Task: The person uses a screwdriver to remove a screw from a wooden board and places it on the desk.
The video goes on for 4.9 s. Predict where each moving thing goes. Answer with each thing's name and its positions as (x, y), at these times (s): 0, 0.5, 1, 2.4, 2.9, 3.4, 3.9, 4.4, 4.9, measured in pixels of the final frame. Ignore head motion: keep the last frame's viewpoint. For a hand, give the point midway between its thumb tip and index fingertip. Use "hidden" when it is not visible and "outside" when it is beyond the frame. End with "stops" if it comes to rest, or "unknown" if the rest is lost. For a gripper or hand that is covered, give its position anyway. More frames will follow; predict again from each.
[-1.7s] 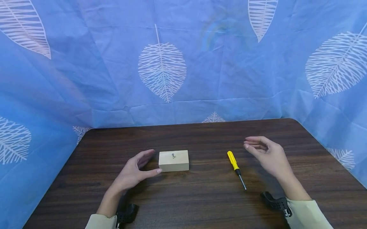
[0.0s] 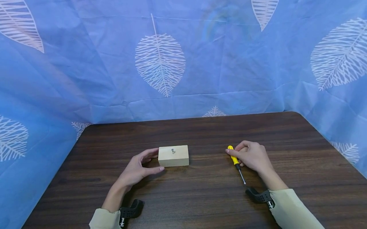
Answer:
yellow-handled screwdriver: (236, 162) (235, 162) (231, 149) (189, 132) (183, 132) (174, 133) (167, 134) stops
right hand: (235, 152) (235, 155) (237, 142) (198, 126) (191, 126) (176, 128) (168, 130) stops

